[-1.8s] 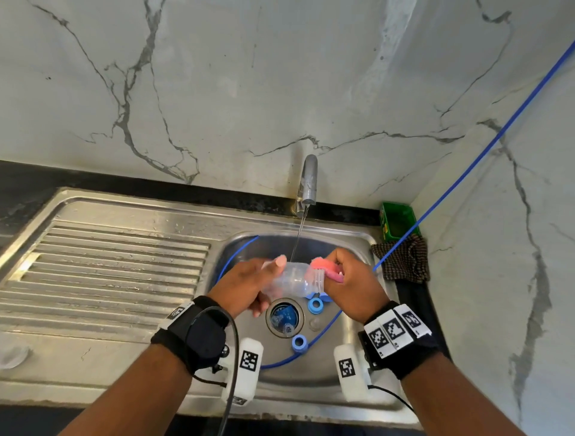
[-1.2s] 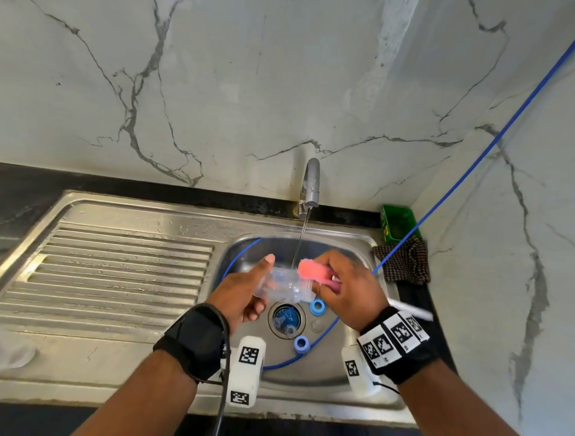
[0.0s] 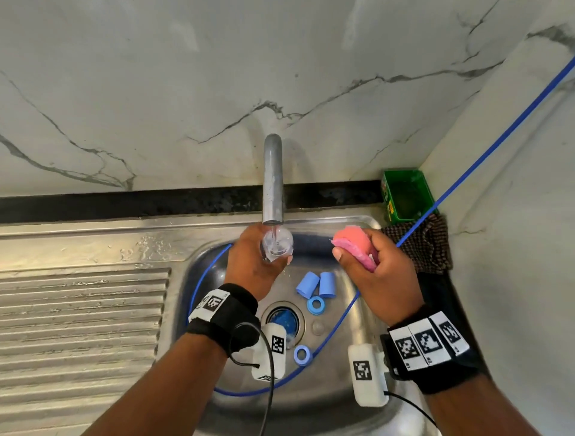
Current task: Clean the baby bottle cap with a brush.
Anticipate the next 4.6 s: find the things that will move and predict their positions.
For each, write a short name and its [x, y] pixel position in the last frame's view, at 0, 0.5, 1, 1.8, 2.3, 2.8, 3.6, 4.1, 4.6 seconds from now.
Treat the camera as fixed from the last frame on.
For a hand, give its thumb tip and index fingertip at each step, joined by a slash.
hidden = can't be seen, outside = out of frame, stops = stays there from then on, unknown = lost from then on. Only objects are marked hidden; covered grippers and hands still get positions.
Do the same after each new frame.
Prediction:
clear baby bottle: [277, 245] [276, 251] [265, 247] [261, 250] [268, 262] [268, 246] [275, 242] [273, 255] [273, 255]
pink sponge brush with white handle: [356, 247] [368, 241] [375, 249] [373, 245] [373, 262] [376, 262] [377, 259] [373, 260] [371, 262]
left hand: [289, 254]/[274, 233] [278, 244]/[264, 226] [255, 221]/[269, 231] [251, 237]/[267, 243] [273, 276]/[275, 253] [284, 268]/[263, 230] [288, 261]/[270, 229] [285, 267]/[274, 241] [287, 264]/[270, 236]
right hand: [337, 252]/[348, 237] [353, 238]/[361, 231] [363, 251]/[368, 237] [356, 246]/[363, 239] [353, 263]/[362, 254] [358, 265]/[365, 254] [359, 261]/[367, 249] [355, 262]/[365, 250] [353, 263]/[363, 251]

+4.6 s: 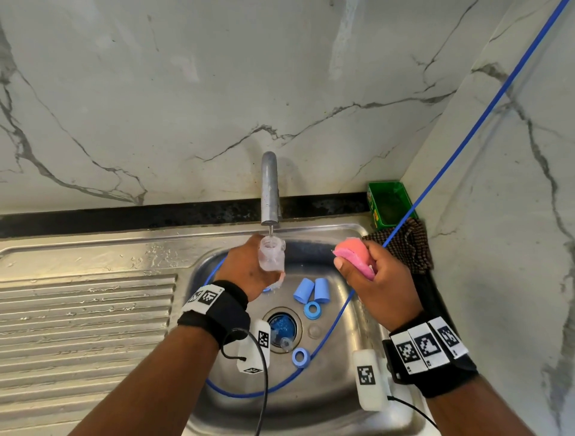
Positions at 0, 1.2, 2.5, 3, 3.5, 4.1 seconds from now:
clear baby bottle: [271, 256] [276, 247] [278, 306] [279, 301] [273, 290] [275, 258]
pink sponge brush with white handle: [355, 257] [354, 259] [394, 305] [399, 288] [386, 284] [403, 300]
left hand: [283, 264]/[268, 240] [288, 262]/[269, 229] [299, 314]/[299, 266] [295, 310]/[290, 266] [293, 300]/[283, 261] [264, 260]/[294, 276]
right hand: [339, 258]/[348, 248] [336, 260]/[346, 252] [376, 310]/[385, 299] [381, 290]/[390, 281] [369, 288]/[375, 279] [385, 304]/[392, 298]

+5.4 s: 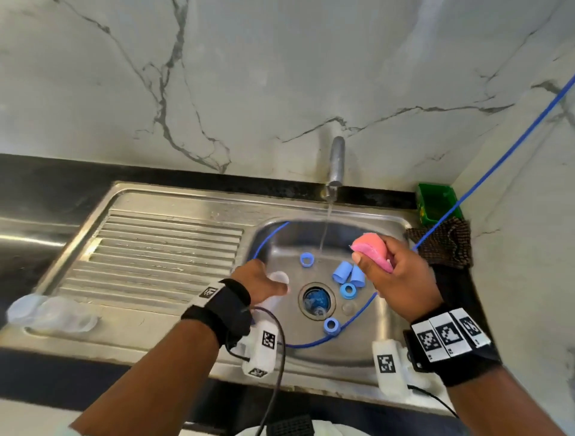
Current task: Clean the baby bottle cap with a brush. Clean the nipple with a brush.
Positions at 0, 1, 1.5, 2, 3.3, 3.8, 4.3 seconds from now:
clear baby bottle: [275, 286] [105, 323] [109, 327] stops
pink sponge brush with white handle: [373, 251] [238, 256] [289, 252] [395, 255] [385, 241] [363, 254] [358, 244]
clear silicone nipple: [318, 310] [318, 310] [318, 310] [318, 310] [331, 268] [340, 268] [336, 253]
left hand: [289, 288]/[269, 281] [110, 331]/[122, 300] [177, 285]/[180, 252] [300, 271]/[311, 266] [323, 270]/[328, 263] [336, 271]/[341, 259] [332, 246]/[340, 258]
right hand: [356, 255]/[362, 248] [222, 261]/[236, 257] [273, 258]/[282, 250] [378, 257]/[389, 256] [371, 243]/[379, 241] [340, 268]/[353, 243] [338, 255]/[351, 237]

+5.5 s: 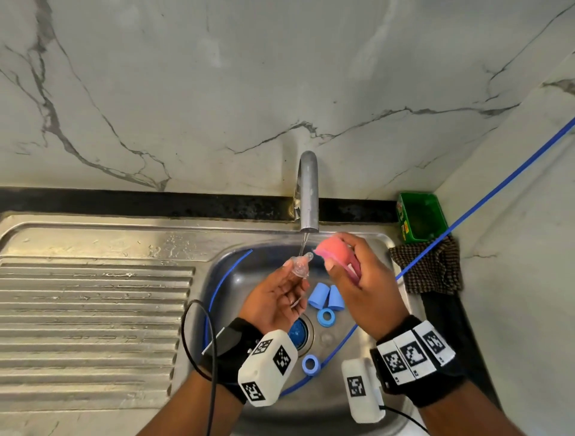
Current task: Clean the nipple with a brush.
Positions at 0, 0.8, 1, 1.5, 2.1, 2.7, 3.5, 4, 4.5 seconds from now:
pink sponge brush with white handle: [339, 256] [306, 322] [287, 340] [280, 349] [317, 345] [350, 357] [287, 353] [313, 345] [351, 333]
clear silicone nipple: [302, 264] [279, 335] [269, 345] [239, 377] [293, 410] [298, 366] [231, 358] [255, 351] [303, 356]
left hand: [293, 264]/[307, 264] [278, 317]/[289, 315] [268, 334]/[282, 326] [251, 345]/[262, 350] [296, 348]/[312, 373] [288, 326]/[316, 346] [253, 320]/[271, 330] [259, 318]/[286, 323] [302, 327]/[329, 327]
right hand: [331, 259]/[337, 235] [306, 333]/[297, 294] [292, 352]/[279, 319] [279, 361]/[269, 333] [320, 354]/[313, 318] [353, 356]/[339, 352] [288, 369]/[290, 331] [322, 348]/[313, 330] [361, 335]/[346, 320]

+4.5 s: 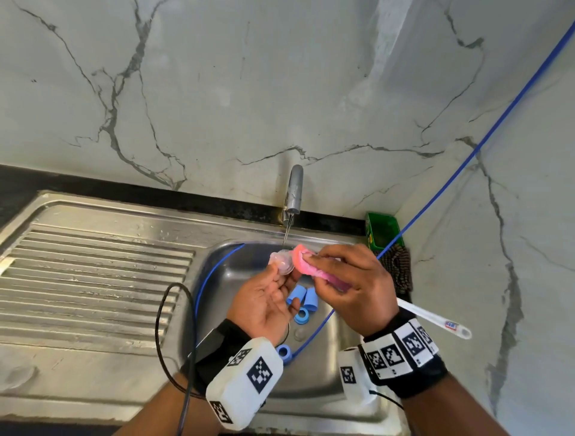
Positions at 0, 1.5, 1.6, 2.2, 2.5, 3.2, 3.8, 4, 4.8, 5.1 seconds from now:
pink sponge brush with white handle: [314, 266] [301, 266] [313, 262] [335, 265] [336, 273] [305, 270] [306, 262] [298, 262] [265, 281] [271, 279]
clear silicone nipple: [281, 262] [281, 270] [286, 267] [294, 261] [283, 269] [286, 279] [290, 272] [283, 273] [257, 289] [257, 285]
left hand: [282, 263]/[300, 262] [280, 266]/[295, 264] [279, 262]/[295, 264] [287, 259]/[300, 268] [291, 281]/[277, 261] [288, 276]/[298, 276] [289, 275]/[299, 269] [281, 277]/[292, 271] [256, 284]/[266, 286] [256, 283]/[262, 293]
right hand: [320, 269]/[311, 256] [298, 273]/[300, 256] [309, 269]/[311, 251] [331, 271]/[335, 254] [330, 280]/[336, 261] [302, 278]/[304, 262] [303, 269]/[303, 257] [294, 271]/[294, 259] [265, 288]/[265, 275] [266, 287]/[269, 272]

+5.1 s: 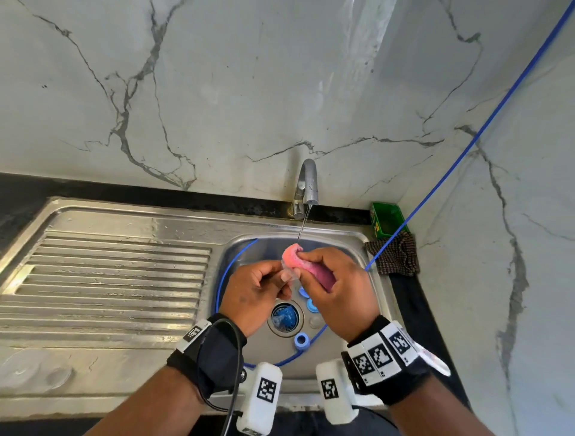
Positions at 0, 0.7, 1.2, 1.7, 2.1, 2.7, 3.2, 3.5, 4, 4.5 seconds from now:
pink sponge brush with white handle: [305, 264] [291, 238] [304, 225] [306, 236] [338, 263] [344, 249] [339, 251] [342, 251] stops
clear silicone nipple: [289, 271] hidden hidden [286, 227] [302, 225] [304, 229] [302, 230] [302, 227] [311, 226] [298, 231]
left hand: [288, 270]/[296, 278] [283, 240]/[295, 242] [293, 228]/[298, 247] [282, 223]/[292, 243] [296, 225]/[301, 233] [310, 232]/[300, 226] [300, 231]/[305, 224] [311, 227]/[298, 231] [311, 227]/[313, 222] [305, 234]/[301, 225]
right hand: [301, 272]/[301, 259] [287, 246]/[294, 240] [300, 228]/[305, 232] [300, 245]/[306, 243] [333, 266]/[338, 263] [342, 250]/[345, 248] [338, 252]/[340, 250] [340, 252]/[344, 251] stops

